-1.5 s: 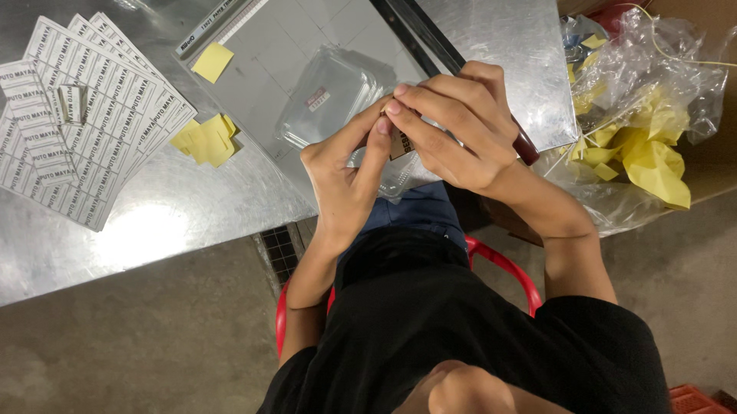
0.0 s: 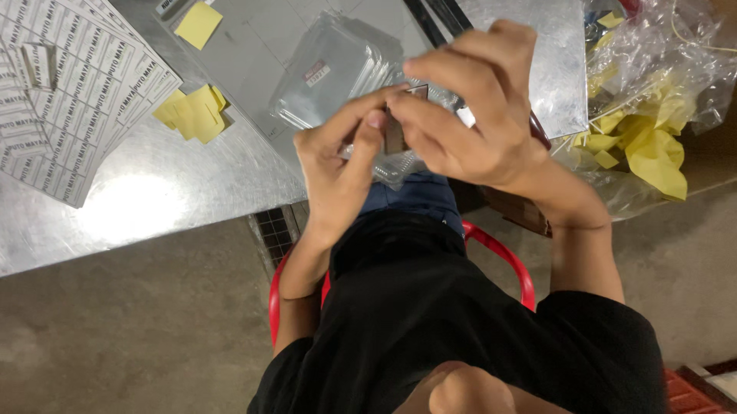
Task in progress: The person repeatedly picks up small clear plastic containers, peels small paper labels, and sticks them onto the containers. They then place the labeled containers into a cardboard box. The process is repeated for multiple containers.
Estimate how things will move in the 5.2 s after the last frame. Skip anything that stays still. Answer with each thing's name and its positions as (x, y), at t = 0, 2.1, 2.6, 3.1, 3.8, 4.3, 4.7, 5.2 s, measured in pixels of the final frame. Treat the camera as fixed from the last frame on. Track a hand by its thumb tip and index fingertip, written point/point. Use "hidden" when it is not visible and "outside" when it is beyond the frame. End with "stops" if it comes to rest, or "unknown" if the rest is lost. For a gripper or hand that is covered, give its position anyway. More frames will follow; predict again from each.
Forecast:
clear plastic clamshell container: (351, 98) (362, 101) (364, 104) (368, 82) (362, 73) (344, 72) stops
white printed sticker label: (398, 127) (328, 68) (334, 72) (340, 48) (350, 65) (333, 45) (342, 54) (348, 39)
left hand: (381, 111)/(391, 89) (333, 86)/(301, 45) (325, 81)/(299, 49) (320, 78)/(291, 57) (285, 51)/(304, 37) (269, 27)/(301, 27) (274, 29)/(305, 15) (298, 49)/(305, 5)

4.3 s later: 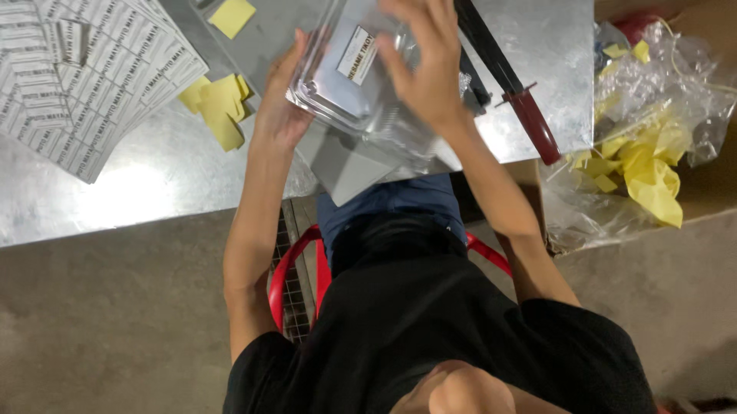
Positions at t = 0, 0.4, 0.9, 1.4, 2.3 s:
clear plastic clamshell container: (366, 80) (359, 79) (364, 77) (375, 91) (379, 98)
white printed sticker label: (358, 54) (363, 63) (372, 49) (369, 97) (373, 98)
left hand: (298, 33)/(326, 35) (306, 34)/(334, 23) (330, 54)/(338, 15) (339, 75)/(342, 41) (345, 72)/(349, 51)
right hand: (371, 44)/(384, 11) (324, 102)/(348, 56) (350, 94)/(371, 55) unknown

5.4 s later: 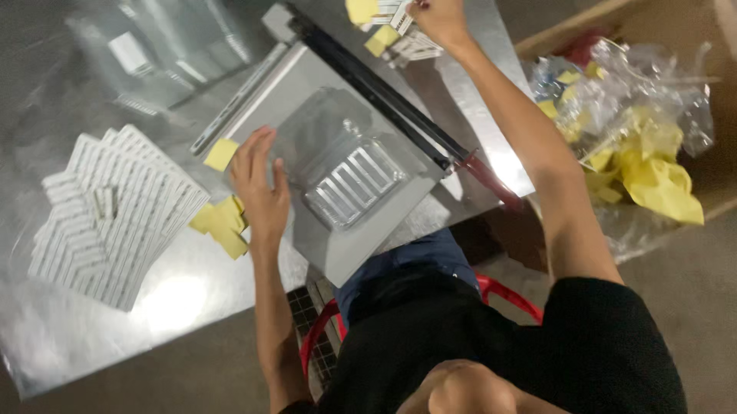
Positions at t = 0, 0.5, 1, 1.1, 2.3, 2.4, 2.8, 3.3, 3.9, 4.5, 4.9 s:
white printed sticker label: (403, 16) (276, 103) (355, 156) (355, 159) (360, 171) (359, 171) (358, 175) (361, 181) (361, 180) (357, 178) (350, 183)
left hand: (276, 159)/(272, 132) (261, 117)/(233, 88) (339, 148)/(336, 133) (341, 150)/(338, 135) (342, 160)/(342, 148) (342, 160)/(342, 146) (341, 159)/(341, 146) (344, 164)/(343, 151) (345, 164)/(345, 153) (333, 162)/(339, 163) (263, 170)/(271, 166)
right hand: (406, 1)/outside (273, 90)/(267, 78) (349, 140)/(339, 136) (348, 144)/(340, 141) (357, 146)/(347, 148) (356, 146)/(346, 149) (357, 160)/(348, 150) (359, 161)/(348, 152) (369, 158)/(351, 156) (365, 159)/(355, 159) (362, 188)/(368, 189)

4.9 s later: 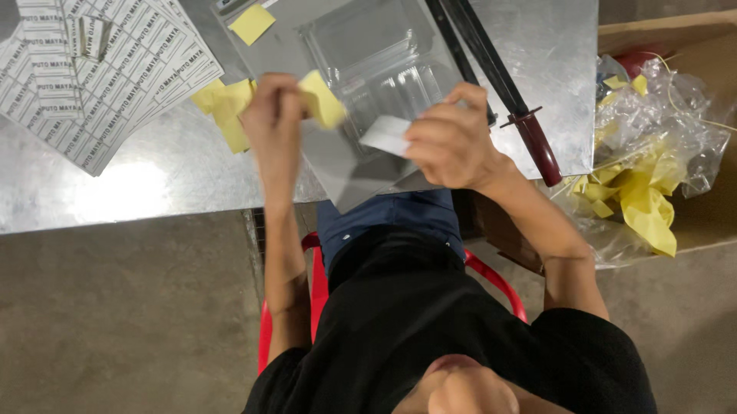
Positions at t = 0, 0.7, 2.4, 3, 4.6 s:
clear plastic clamshell container: (378, 69) (381, 73) (381, 79) (390, 76) (354, 104)
white printed sticker label: (388, 136) (364, 26) (359, 42) (373, 45) (362, 82)
yellow label backing paper: (322, 100) (241, 109) (241, 109) (241, 109) hidden
left hand: (291, 94)/(301, 93) (345, 29)/(332, 42) (343, 33)/(322, 23) (335, 53)/(315, 36) outside/(390, 22)
right hand: (400, 145)/(407, 147) (375, 14)/(386, 13) unknown

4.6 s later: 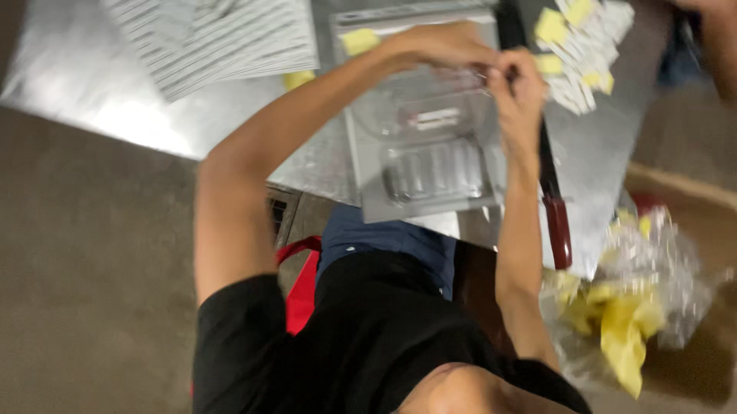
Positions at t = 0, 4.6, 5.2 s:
clear plastic clamshell container: (426, 132) outside hidden
white printed sticker label: (434, 118) outside hidden
white printed sticker label: hidden (584, 87) (515, 173)
left hand: (495, 62)/(475, 79) (449, 130)/(458, 108) (507, 161)/(512, 147)
right hand: (491, 70)/(499, 72) (583, 96)/(598, 69) (529, 154)/(544, 154)

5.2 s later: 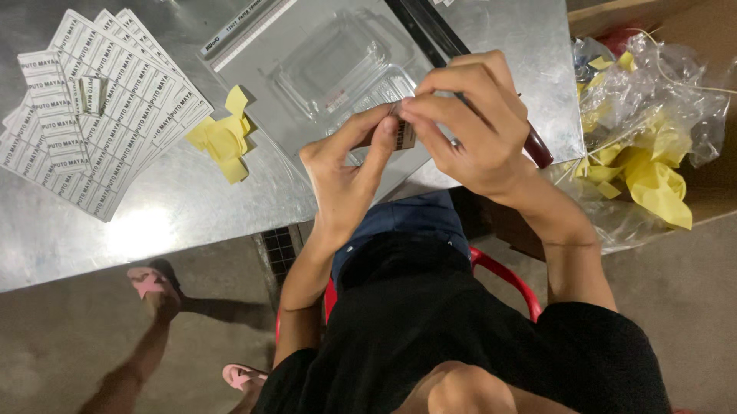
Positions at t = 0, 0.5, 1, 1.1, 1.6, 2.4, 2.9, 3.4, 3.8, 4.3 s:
white printed sticker label: (403, 130) (403, 140) (403, 148) (402, 148) (403, 151) (396, 153) (366, 142) (335, 149) (322, 152) (322, 142)
yellow label backing paper: hidden hidden hidden hidden hidden hidden hidden (317, 139) (218, 144) (214, 157)
left hand: (392, 121)/(390, 104) (394, 126)/(390, 110) (391, 131)/(387, 115) (392, 131)/(387, 116) (388, 133)/(385, 115) (381, 133)/(380, 116) (350, 149)/(354, 137) (307, 122)/(315, 123) (220, 132)/(222, 135) (269, 120)/(261, 100)
right hand: (407, 105)/(412, 102) (402, 121)/(397, 120) (393, 120)/(393, 120) (395, 121)/(393, 121) (390, 131)/(388, 122) (397, 130)/(380, 122) (383, 134)/(372, 138) (352, 152)/(355, 152) (335, 138)/(341, 129) (336, 126)/(348, 121)

